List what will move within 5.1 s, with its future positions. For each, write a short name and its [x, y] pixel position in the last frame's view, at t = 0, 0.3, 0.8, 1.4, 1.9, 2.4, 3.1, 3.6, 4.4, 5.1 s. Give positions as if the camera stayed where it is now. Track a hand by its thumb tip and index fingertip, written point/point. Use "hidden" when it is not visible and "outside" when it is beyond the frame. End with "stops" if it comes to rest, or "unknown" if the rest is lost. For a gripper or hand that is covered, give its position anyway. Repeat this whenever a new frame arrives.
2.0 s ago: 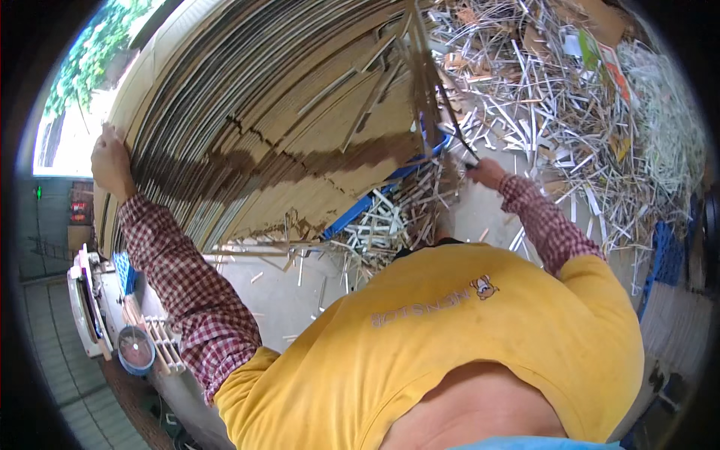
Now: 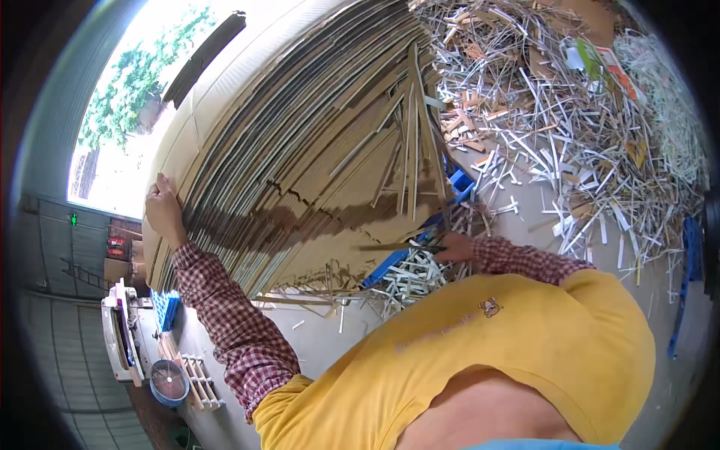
green-handled long-nose pliers: [432, 247] [392, 110] [427, 223] [381, 105] [398, 99] [428, 228] [393, 77] [435, 239] [431, 236] [379, 112]
left hand: [164, 163]/[169, 173] [168, 131]/[165, 144] [206, 99]/[201, 110] [203, 105]/[198, 116] stops
right hand: [426, 235]/[427, 228] [392, 127]/[400, 139] [434, 230]/[425, 221] [380, 123]/[391, 138] [405, 109]/[412, 121] [432, 234]/[434, 233] [379, 72]/[394, 93] [426, 229]/[414, 215] [427, 241]/[424, 230] [377, 111]/[388, 128]

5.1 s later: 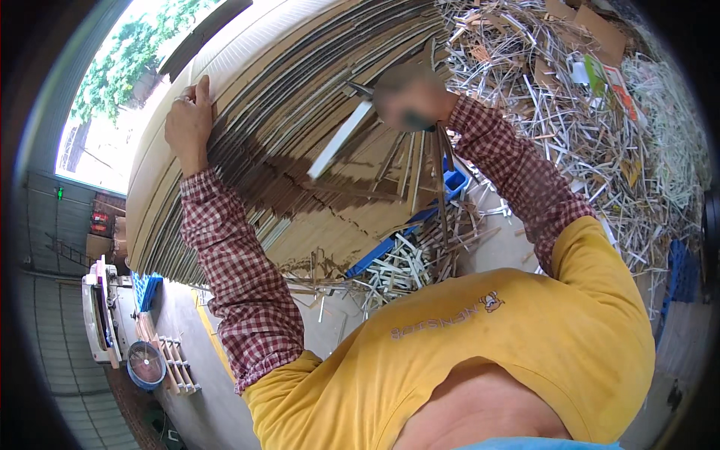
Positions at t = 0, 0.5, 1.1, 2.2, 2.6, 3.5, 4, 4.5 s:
green-handled long-nose pliers: [385, 102] [439, 235] [439, 109] [487, 138] [448, 112] [433, 74] [450, 162] [369, 139]
left hand: [206, 78]/[197, 89] [207, 75]/[200, 88] [208, 72]/[197, 86] [206, 77]/[195, 91] [204, 80]/[196, 93] [201, 82]/[191, 97] stops
right hand: [384, 102]/[391, 119] [437, 233]/[431, 219] [450, 111]/[451, 120] [480, 142]/[482, 140] [459, 130]/[468, 140] [426, 64]/[433, 89] [436, 169]/[435, 160] [374, 154]/[383, 165]

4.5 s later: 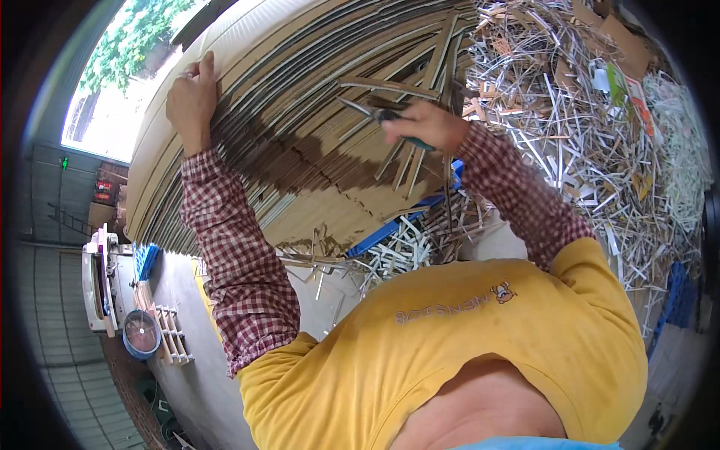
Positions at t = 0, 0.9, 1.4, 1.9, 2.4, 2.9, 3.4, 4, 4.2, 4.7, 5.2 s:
green-handled long-nose pliers: [385, 117] [442, 81] [452, 58] [451, 174] [392, 104] [325, 137] [323, 153] [315, 133] [308, 139] [336, 153] [365, 235]
left hand: [211, 53]/[201, 65] [209, 55]/[199, 68] [209, 55]/[198, 69] [206, 62]/[196, 75] [194, 69]/[192, 76] [160, 113]/[164, 123] stops
right hand: [389, 133]/[396, 145] [441, 86]/[444, 107] [445, 49]/[456, 76] [453, 180]/[449, 172] [386, 109]/[391, 130] [322, 147]/[339, 164] [332, 185]/[342, 184] [318, 145]/[331, 157] [308, 155]/[324, 167] [341, 172]/[361, 175] [362, 237]/[377, 224]

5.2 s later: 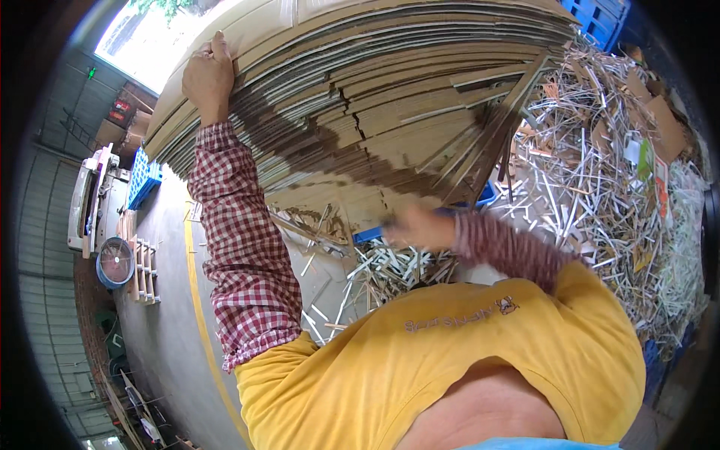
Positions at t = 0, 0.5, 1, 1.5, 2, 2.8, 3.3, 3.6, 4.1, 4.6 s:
green-handled long-nose pliers: [391, 225] [385, 109] [402, 205] [398, 139] [382, 192] [401, 215] [379, 112] [365, 100] [416, 259] [405, 89]
right hand: [389, 227]/[406, 219] [382, 118]/[389, 133] [405, 224]/[417, 222] [402, 140]/[405, 163] [380, 209]/[380, 207] [399, 227]/[411, 227] [379, 120]/[382, 141] [362, 105]/[368, 129] [415, 261]/[426, 256] [401, 95]/[402, 117]

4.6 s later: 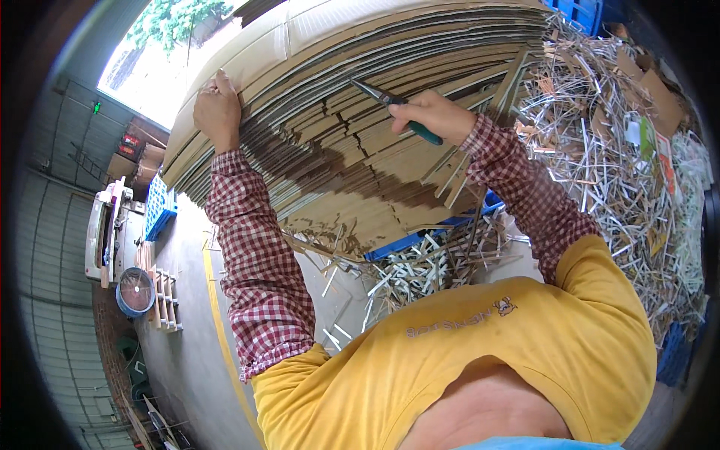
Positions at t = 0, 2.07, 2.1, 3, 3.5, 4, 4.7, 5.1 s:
green-handled long-nose pliers: [394, 105] [497, 148] [495, 126] [491, 87] [439, 216] [500, 77] [471, 237] [493, 90]
long brown cardboard strip: hidden hidden hidden hidden [361, 141] [410, 145] stops
left hand: [222, 72]/[221, 81] [300, 21]/[286, 27] [300, 21]/[285, 28] [299, 23]/[283, 30] [300, 20]/[283, 30] [300, 20]/[283, 28] [298, 23]/[276, 33] [296, 21]/[278, 30]
right hand: [391, 111]/[396, 131] [497, 182]/[493, 177] [493, 154]/[493, 160] [491, 100]/[489, 121] [462, 200]/[458, 190] [492, 82]/[490, 98] [473, 248]/[472, 240] [495, 95]/[489, 113]

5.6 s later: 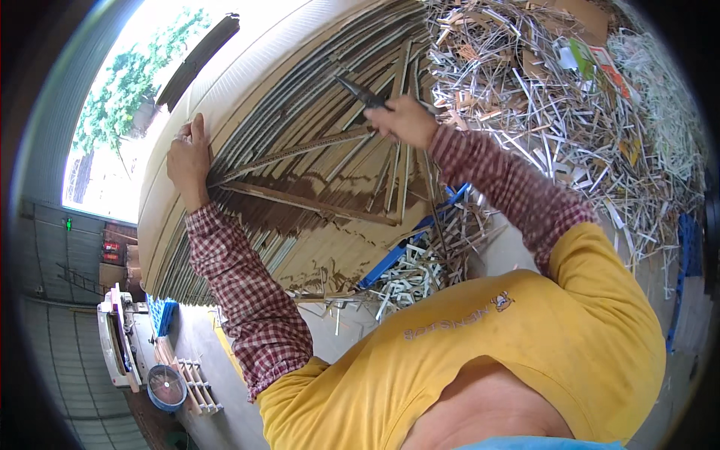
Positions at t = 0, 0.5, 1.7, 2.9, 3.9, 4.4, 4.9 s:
green-handled long-nose pliers: [374, 102] [429, 118] [394, 82] [460, 131] [415, 243] [314, 165] [398, 275]
thin corrugated cardboard strip: [292, 151] [292, 151] [292, 151] [292, 151] [297, 166] [331, 119] [331, 119]
left hand: [199, 117]/[192, 127] [197, 118]/[189, 129] [200, 116]/[191, 127] [202, 116]/[193, 127] [205, 113]/[198, 122] [175, 166]/[174, 171] [177, 166]/[180, 173]
right hand: [368, 117]/[380, 131] [433, 134]/[434, 147] [385, 83]/[399, 104] [443, 137]/[446, 145] [414, 251]/[422, 249] [312, 167]/[324, 179] [374, 257]/[374, 250]

